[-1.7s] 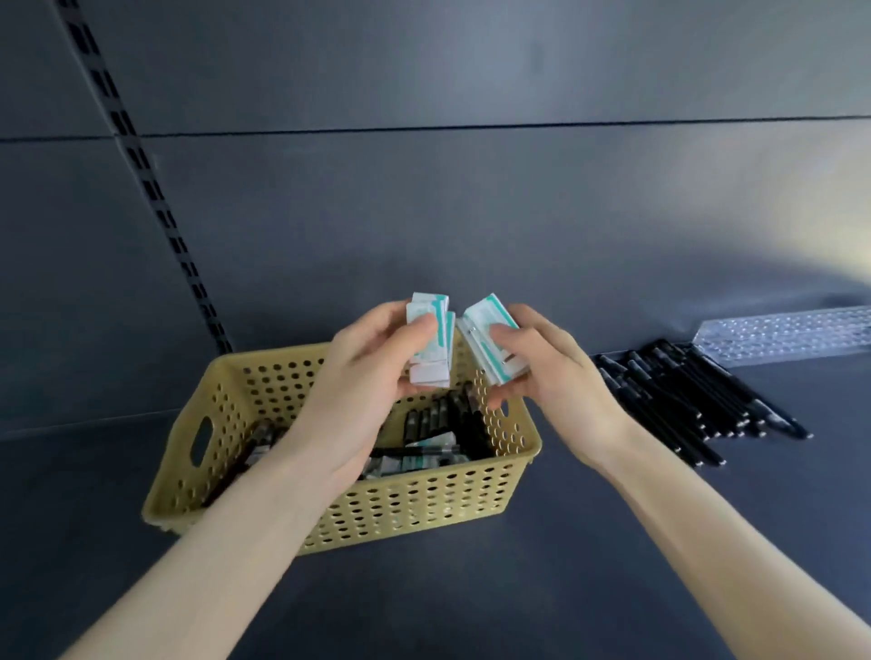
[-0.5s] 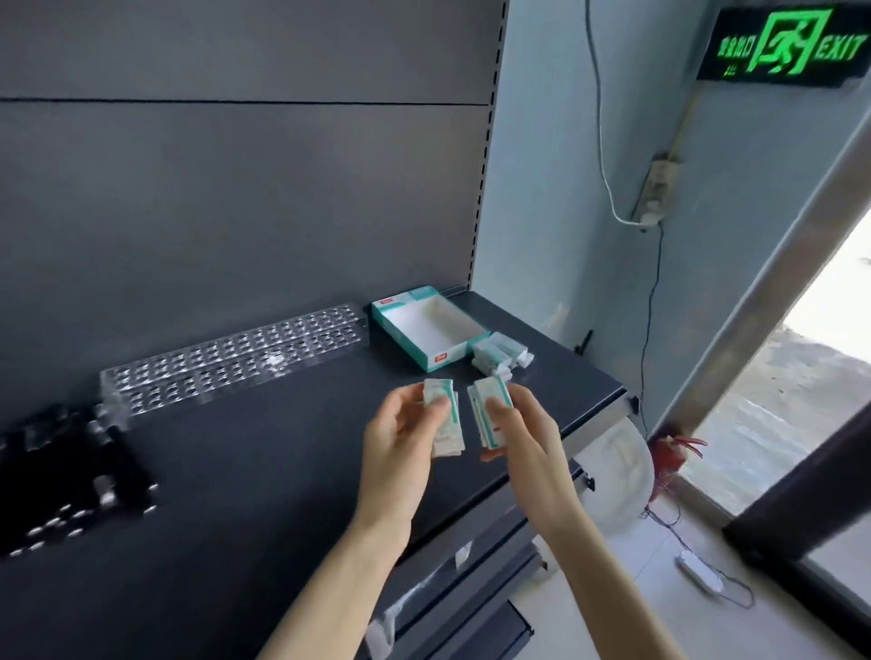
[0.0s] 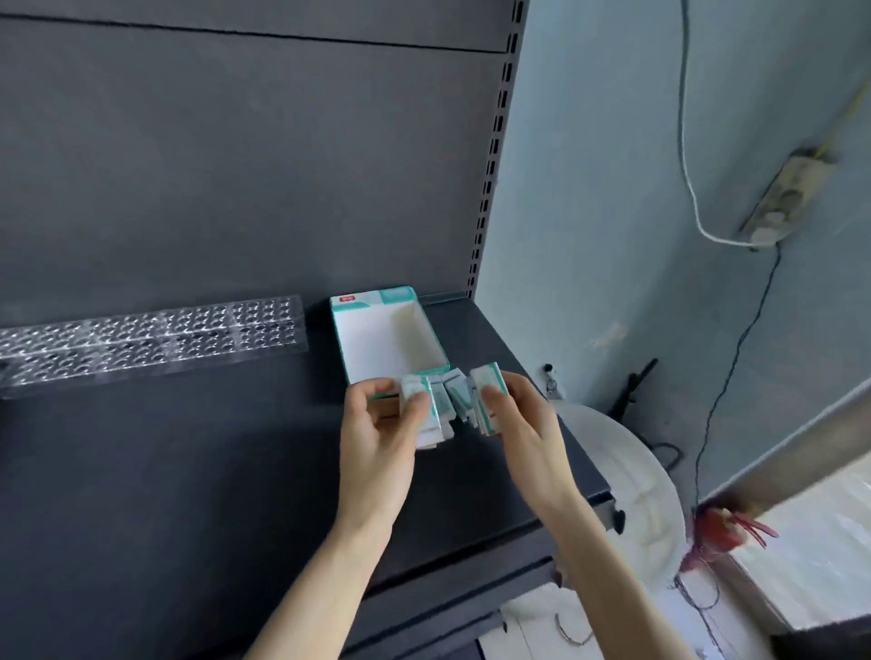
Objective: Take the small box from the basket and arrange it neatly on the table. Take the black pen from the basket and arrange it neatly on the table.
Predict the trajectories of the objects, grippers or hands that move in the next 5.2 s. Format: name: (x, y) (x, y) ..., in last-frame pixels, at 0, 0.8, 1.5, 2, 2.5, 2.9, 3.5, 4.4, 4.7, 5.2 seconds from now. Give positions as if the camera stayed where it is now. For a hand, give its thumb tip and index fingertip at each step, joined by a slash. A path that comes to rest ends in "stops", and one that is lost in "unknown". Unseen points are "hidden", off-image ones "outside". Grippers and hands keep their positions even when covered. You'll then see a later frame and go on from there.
stack of small white and teal boxes: (425, 411) (419, 412) (408, 424) stops
stack of small white and teal boxes: (487, 397) (461, 396) (436, 412) (411, 428) stops
left hand: (421, 393)/(405, 384) (408, 393)/(405, 408) (304, 434)/(286, 398) outside outside unknown
right hand: (488, 389)/(472, 375) (474, 372)/(470, 372) (399, 381)/(392, 361) outside outside outside outside outside outside outside

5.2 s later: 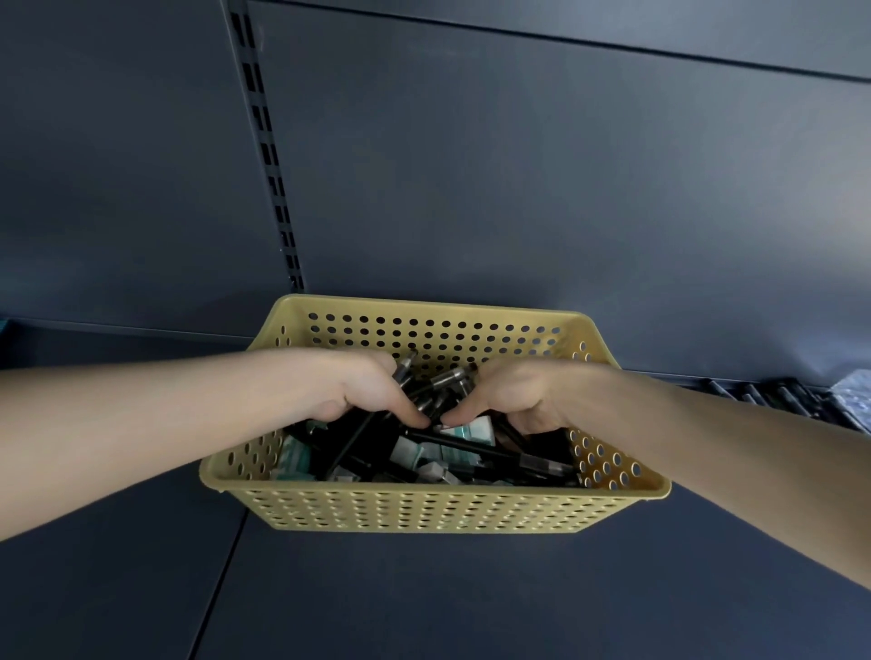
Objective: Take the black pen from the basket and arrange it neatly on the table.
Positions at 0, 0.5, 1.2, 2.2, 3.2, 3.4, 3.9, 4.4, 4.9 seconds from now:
bunch of black pens: (385, 415) (380, 381) (463, 334) (532, 608) outside outside outside outside (820, 439)
bunch of black pens: (490, 412) (496, 398) (622, 368) (637, 602) outside outside outside outside outside
left hand: (425, 431)/(420, 412) (427, 364)/(426, 370) (503, 256)/(517, 256) (580, 574)/(559, 552) (649, 657)/(609, 557) outside/(722, 609) outside outside (846, 407)/(810, 416)
right hand: (441, 422)/(448, 398) (444, 375)/(437, 380) (586, 267)/(594, 282) (599, 595)/(590, 559) outside/(505, 635) outside outside outside (858, 418)/(859, 426)

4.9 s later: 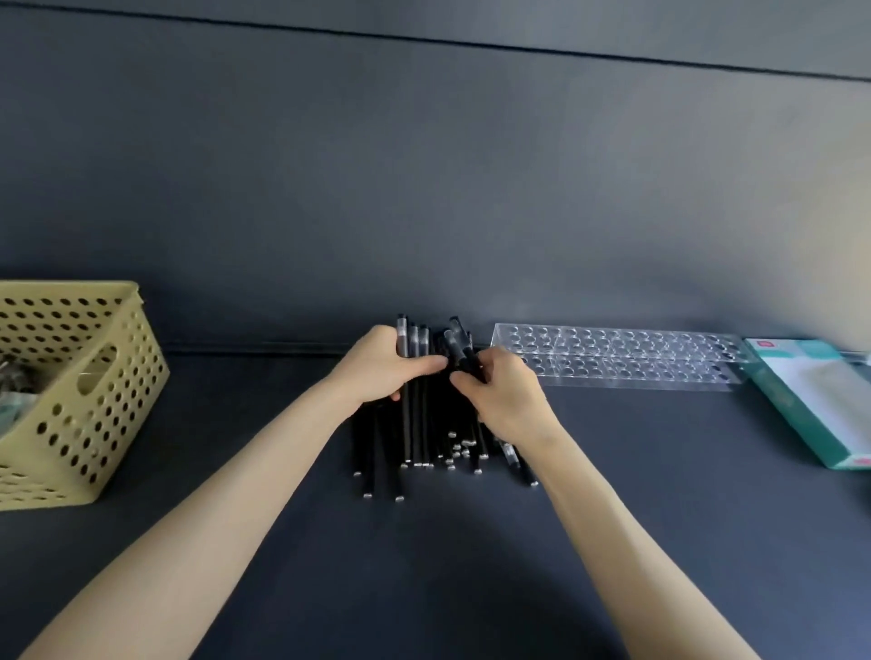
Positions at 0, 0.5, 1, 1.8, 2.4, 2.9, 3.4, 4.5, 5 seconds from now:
bunch of black pens: (415, 392) (408, 409) (408, 409) (408, 409) hidden hidden hidden hidden hidden
bunch of black pens: (470, 384) (457, 398) (457, 398) (457, 398) hidden hidden hidden hidden hidden
left hand: (447, 358)/(416, 370) (421, 377)/(382, 339) (388, 382)/(380, 360) outside outside outside outside outside outside
right hand: (454, 368)/(464, 376) (458, 402)/(480, 365) (458, 390)/(460, 367) outside outside outside/(47, 386) outside/(24, 403) outside outside

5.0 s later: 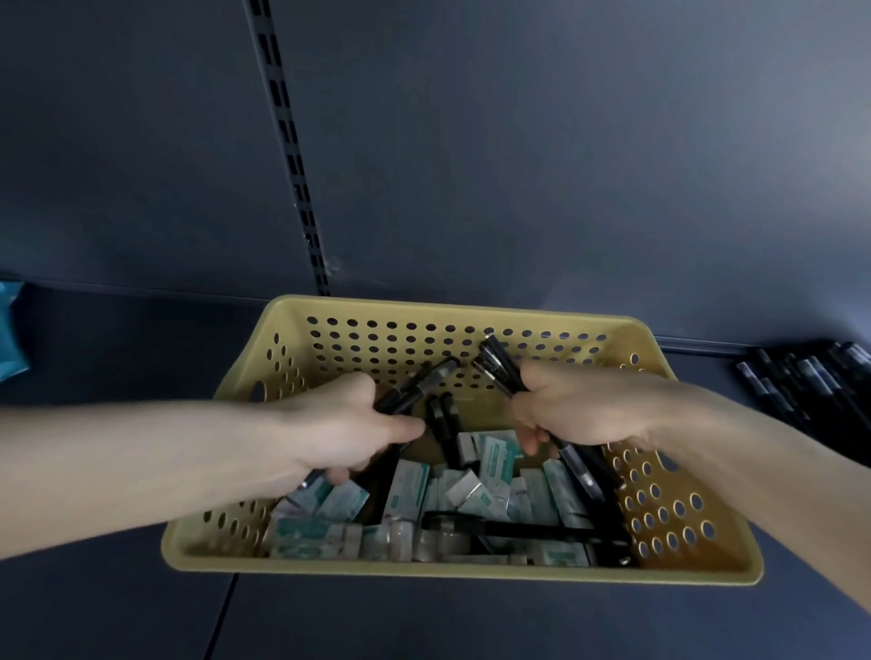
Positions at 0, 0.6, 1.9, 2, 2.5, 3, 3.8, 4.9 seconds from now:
bundle of black pens: (544, 415) (564, 395) (533, 348) (535, 356) (527, 368) (526, 369) (588, 372) (642, 363)
left hand: (424, 423)/(398, 418) (433, 429)/(412, 433) (509, 257)/(530, 289) (517, 265)/(525, 286) (504, 246)/(542, 247) (511, 247)/(518, 207) (473, 400)/(427, 387) (516, 267)/(505, 261)
right hand: (505, 398)/(518, 428) (486, 399)/(520, 407) (500, 309)/(490, 352) (500, 318)/(493, 362) (478, 343)/(431, 368) (469, 369)/(454, 376) (522, 353)/(540, 375) (534, 347)/(487, 333)

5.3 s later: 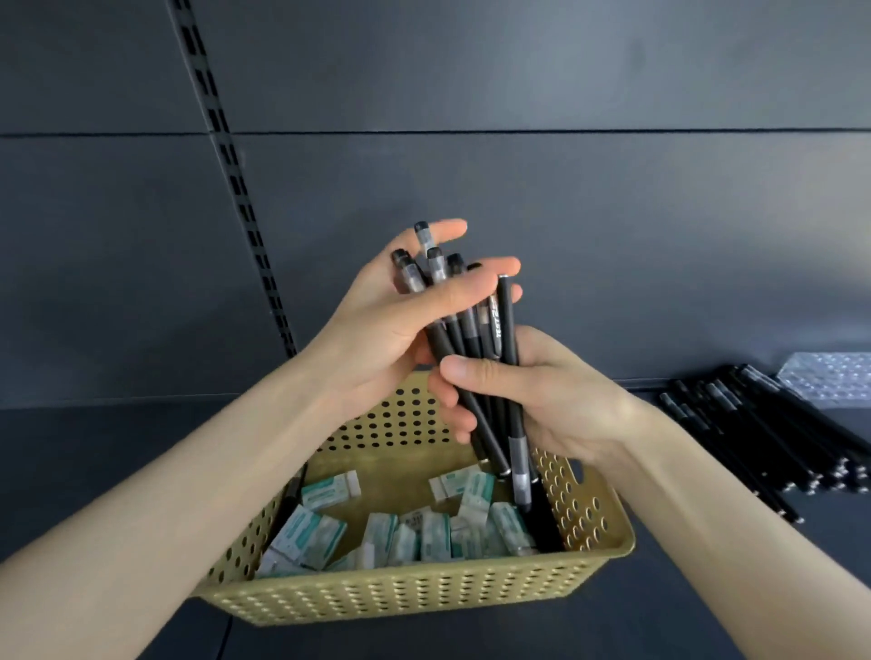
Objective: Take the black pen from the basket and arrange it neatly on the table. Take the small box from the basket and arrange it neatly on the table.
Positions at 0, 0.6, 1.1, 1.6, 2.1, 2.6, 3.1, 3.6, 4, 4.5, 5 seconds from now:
bundle of black pens: (476, 361) outside outside (750, 408) (725, 423) stops
left hand: (491, 285)/(474, 227) outside outside (811, 361)/(786, 348) (758, 370)/(712, 357) (768, 421)/(707, 380) (791, 417)/(765, 397) (624, 533)/(603, 511) (427, 483)/(424, 459) (398, 511)/(406, 469) (402, 533)/(404, 522)
right hand: (437, 366)/(430, 381) outside outside (797, 410)/(785, 395) (795, 399)/(782, 384) (799, 413)/(787, 387) (832, 397)/(806, 379) (694, 485)/(671, 460) (507, 459)/(494, 445) (449, 502)/(425, 471) (462, 525)/(458, 510)

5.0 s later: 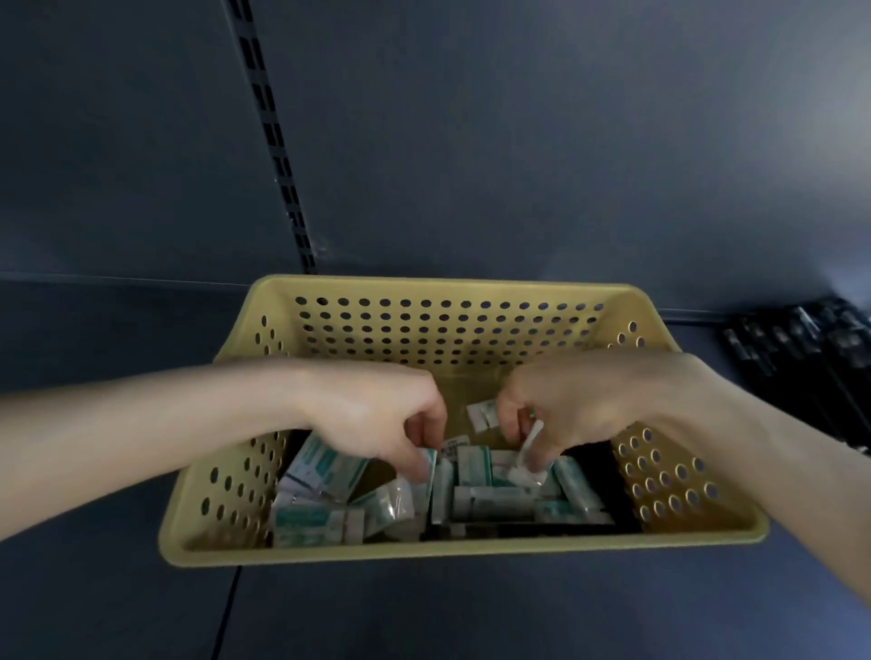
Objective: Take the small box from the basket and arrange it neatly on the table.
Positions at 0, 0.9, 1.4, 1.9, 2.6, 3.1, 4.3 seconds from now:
stack of small white and teal boxes: (419, 476) (395, 422) (392, 428) (417, 504) (415, 490) (415, 460) outside
stack of small white and teal boxes: (528, 460) (489, 424) (475, 450) (488, 496) (488, 492) (489, 482) outside
left hand: (444, 474)/(444, 459) (402, 434)/(379, 396) (389, 438)/(379, 393) (429, 517)/(409, 504) (416, 505)/(409, 475) (423, 485)/(433, 438) outside
right hand: (512, 468)/(505, 448) (485, 428)/(500, 411) (467, 454)/(458, 440) (480, 505)/(489, 493) (477, 513)/(471, 488) (482, 500)/(480, 478) outside

